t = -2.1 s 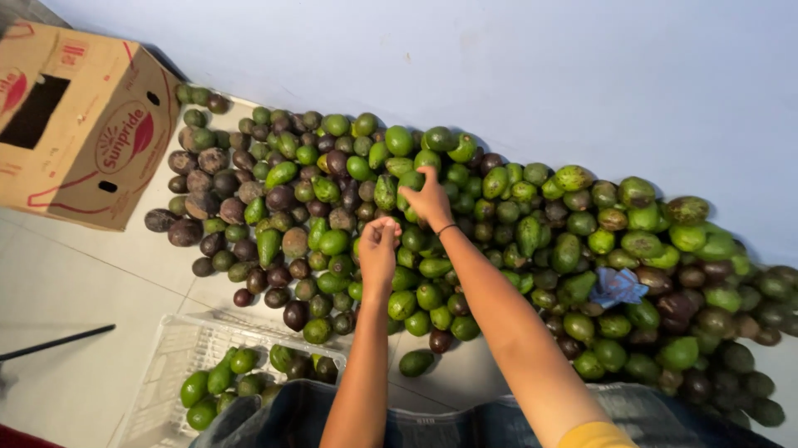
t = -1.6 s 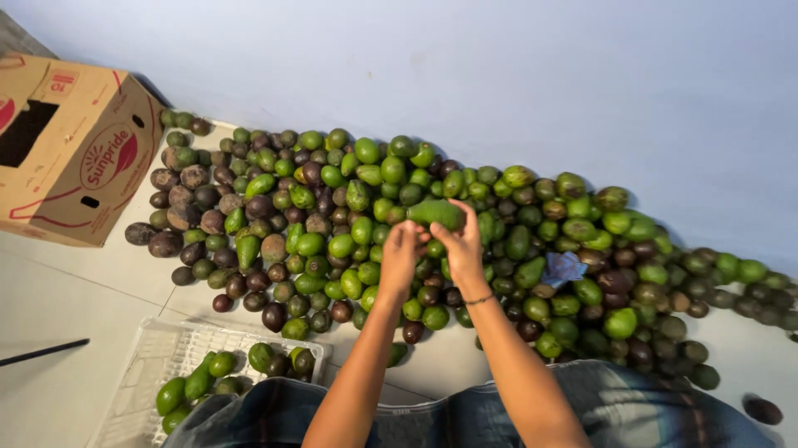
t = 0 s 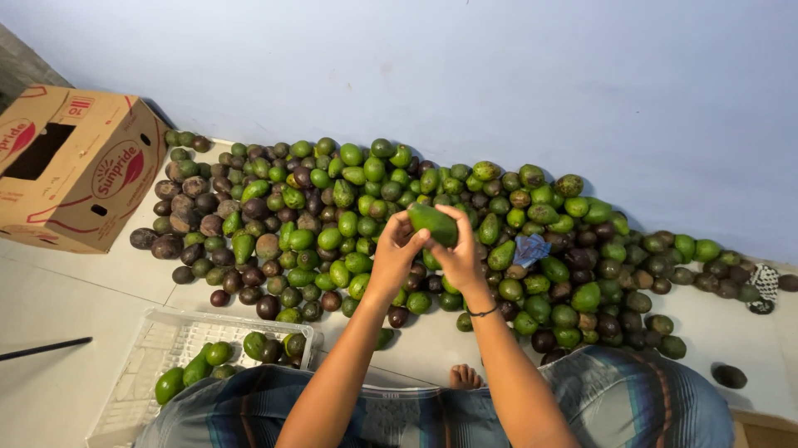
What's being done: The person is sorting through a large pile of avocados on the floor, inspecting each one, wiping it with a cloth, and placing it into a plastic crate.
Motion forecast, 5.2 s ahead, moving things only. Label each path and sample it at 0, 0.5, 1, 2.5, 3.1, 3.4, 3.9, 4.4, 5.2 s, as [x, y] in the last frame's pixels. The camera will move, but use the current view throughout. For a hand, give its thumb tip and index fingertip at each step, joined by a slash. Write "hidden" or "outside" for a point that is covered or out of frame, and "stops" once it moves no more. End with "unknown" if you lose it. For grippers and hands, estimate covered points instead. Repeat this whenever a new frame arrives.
left hand: [431, 228]/[423, 212] [425, 229]/[415, 211] [425, 239]/[420, 213] [416, 227]/[412, 212] [400, 223]/[410, 208] [419, 231]/[422, 210] [406, 229]/[413, 207] stops
right hand: [419, 237]/[435, 206] [425, 240]/[436, 208] [434, 237]/[421, 221] [423, 235]/[438, 212] [421, 243]/[434, 204] [429, 230]/[443, 201] [446, 231]/[447, 199] [435, 233]/[439, 204] [442, 226]/[444, 203]

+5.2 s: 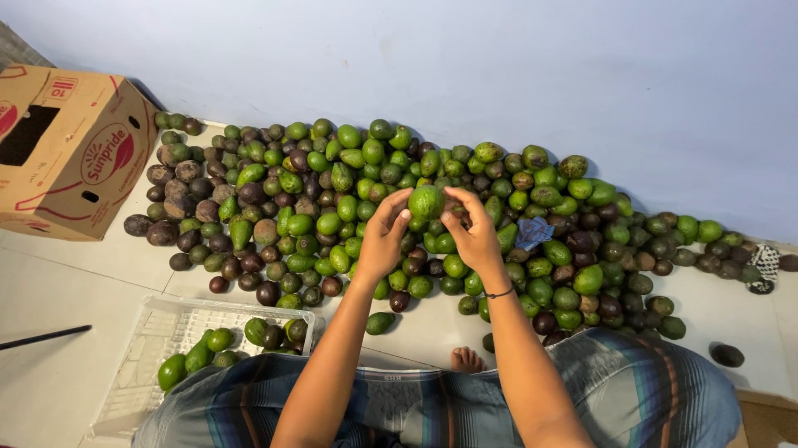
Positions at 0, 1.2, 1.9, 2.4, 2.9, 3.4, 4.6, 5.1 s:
smooth green avocado: [425, 203] [418, 200] [434, 188] [424, 194] [421, 195] [423, 193] [419, 213] [427, 209]
left hand: [408, 210]/[414, 189] [400, 196]/[402, 186] [415, 209]/[418, 191] [426, 214]/[411, 185] [412, 209]/[406, 187] stops
right hand: [442, 212]/[444, 188] [431, 199]/[433, 196] [422, 209]/[437, 176] [424, 209]/[431, 175] [432, 207]/[437, 181] [441, 200]/[443, 186] [435, 209]/[431, 184] [448, 195]/[437, 187]

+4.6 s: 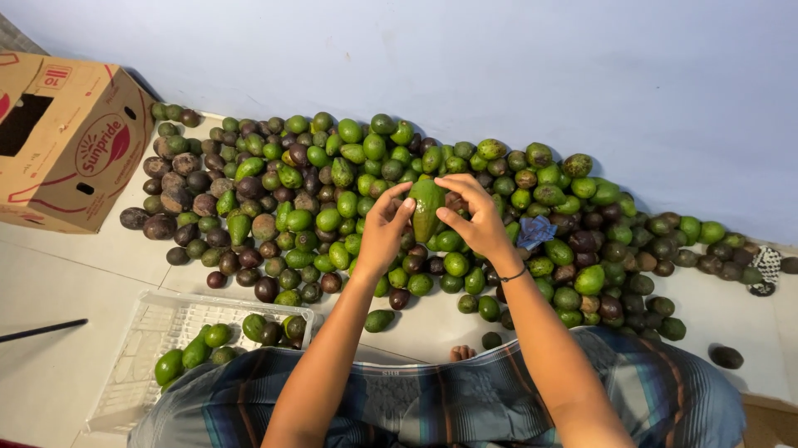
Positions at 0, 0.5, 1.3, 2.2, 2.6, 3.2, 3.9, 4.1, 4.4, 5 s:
smooth green avocado: [425, 207] [432, 203] [357, 278] [269, 334] stops
bumpy pear-shaped green avocado: hidden hidden [461, 201] [461, 201] [461, 201] [465, 198] [410, 191] stops
left hand: [411, 202]/[411, 185] [412, 207]/[416, 187] [343, 185]/[346, 179] [306, 193]/[316, 189] [338, 207]/[343, 205] [382, 211]/[385, 207] [408, 213]/[401, 189] [413, 211]/[400, 186] [416, 216]/[405, 188] [389, 191]/[392, 182]
right hand: [438, 205]/[434, 180] [452, 191]/[440, 183] [350, 273]/[360, 265] [318, 295]/[322, 291] [436, 228]/[443, 223] [460, 199]/[462, 193] [409, 221]/[419, 177] [413, 217]/[420, 181] [415, 216]/[420, 180] [409, 224]/[418, 174]

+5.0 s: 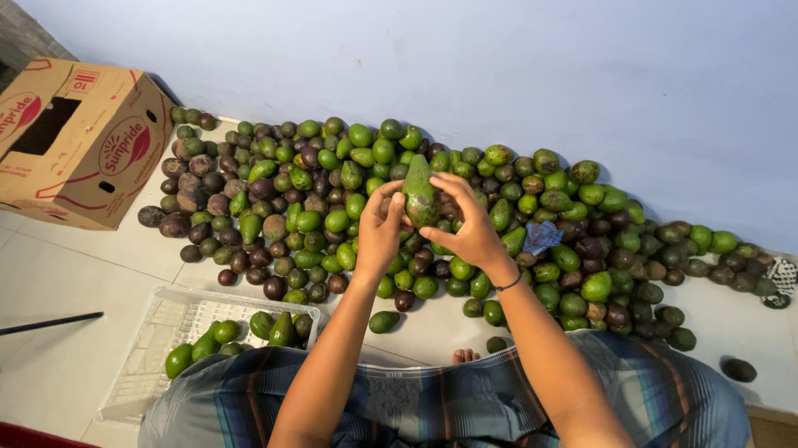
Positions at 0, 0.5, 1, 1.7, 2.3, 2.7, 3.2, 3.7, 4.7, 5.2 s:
left hand: [400, 194]/[403, 185] [401, 199]/[403, 180] [423, 207]/[417, 180] [416, 207]/[410, 178] [418, 206]/[408, 183] [411, 203]/[410, 186] [415, 209]/[407, 183] [401, 207]/[411, 186] [408, 203]/[412, 193] [411, 200]/[411, 182]
right hand: [419, 226]/[429, 177] [422, 222]/[433, 175] [428, 216]/[448, 180] [438, 206]/[441, 177] [442, 199]/[444, 182] [439, 199]/[442, 177] [433, 205]/[438, 181] [447, 195]/[444, 192] [445, 198]/[449, 183] [445, 205]/[441, 179]

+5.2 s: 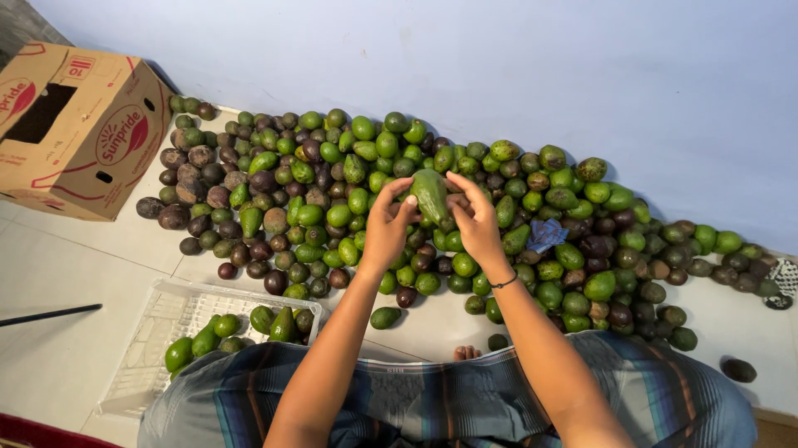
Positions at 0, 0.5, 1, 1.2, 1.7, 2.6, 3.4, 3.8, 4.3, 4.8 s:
bumpy pear-shaped green avocado: [430, 195] [442, 199] [428, 197] [429, 202] [435, 199] [427, 200] [421, 199] [446, 213] [442, 213] [421, 196]
blue cloth: [547, 234] [547, 234] [547, 234] [552, 232] [538, 208] [449, 184] [428, 197] [439, 187] [433, 186] [422, 200]
left hand: [415, 195]/[416, 177] [434, 210]/[427, 197] [427, 211]/[418, 193] [425, 211]/[420, 193] [431, 210]/[427, 188] [442, 221]/[414, 191] [432, 215]/[412, 188] [454, 230]/[433, 197] [453, 236]/[435, 199] [429, 216]/[408, 184]
right hand: [450, 201]/[446, 174] [459, 192]/[453, 187] [496, 196]/[498, 190] [535, 248]/[535, 228] [541, 214]/[543, 203] [446, 192]/[448, 162] [437, 201]/[437, 170] [465, 185]/[446, 176] [466, 176]/[436, 177] [438, 206]/[438, 175]

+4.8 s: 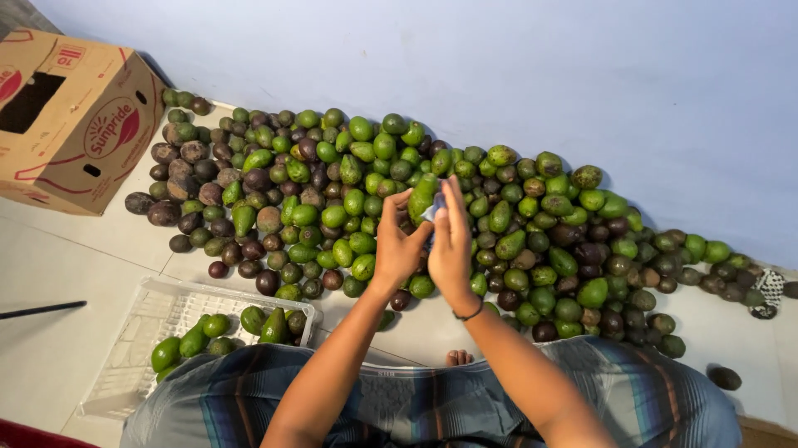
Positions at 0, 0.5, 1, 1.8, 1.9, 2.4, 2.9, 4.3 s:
bumpy pear-shaped green avocado: [423, 199] [444, 206] [433, 198] [434, 197] [438, 203] [439, 214] [443, 218] [422, 195]
blue cloth: [435, 209] [463, 205] [446, 207] [448, 198] [454, 195] [454, 186] [448, 191] [427, 212]
left hand: [431, 219]/[410, 187] [434, 218]/[427, 195] [437, 219]/[422, 191] [432, 217]/[428, 192] [429, 225]/[428, 201] [446, 228]/[436, 208] [455, 240]/[439, 202] [425, 217]/[415, 182]
right hand: [441, 210]/[441, 179] [457, 184]/[457, 176] [439, 214]/[455, 184] [443, 201]/[454, 171] [454, 196]/[457, 169] [456, 192]/[455, 167] [459, 188]/[447, 179] [427, 218]/[435, 184]

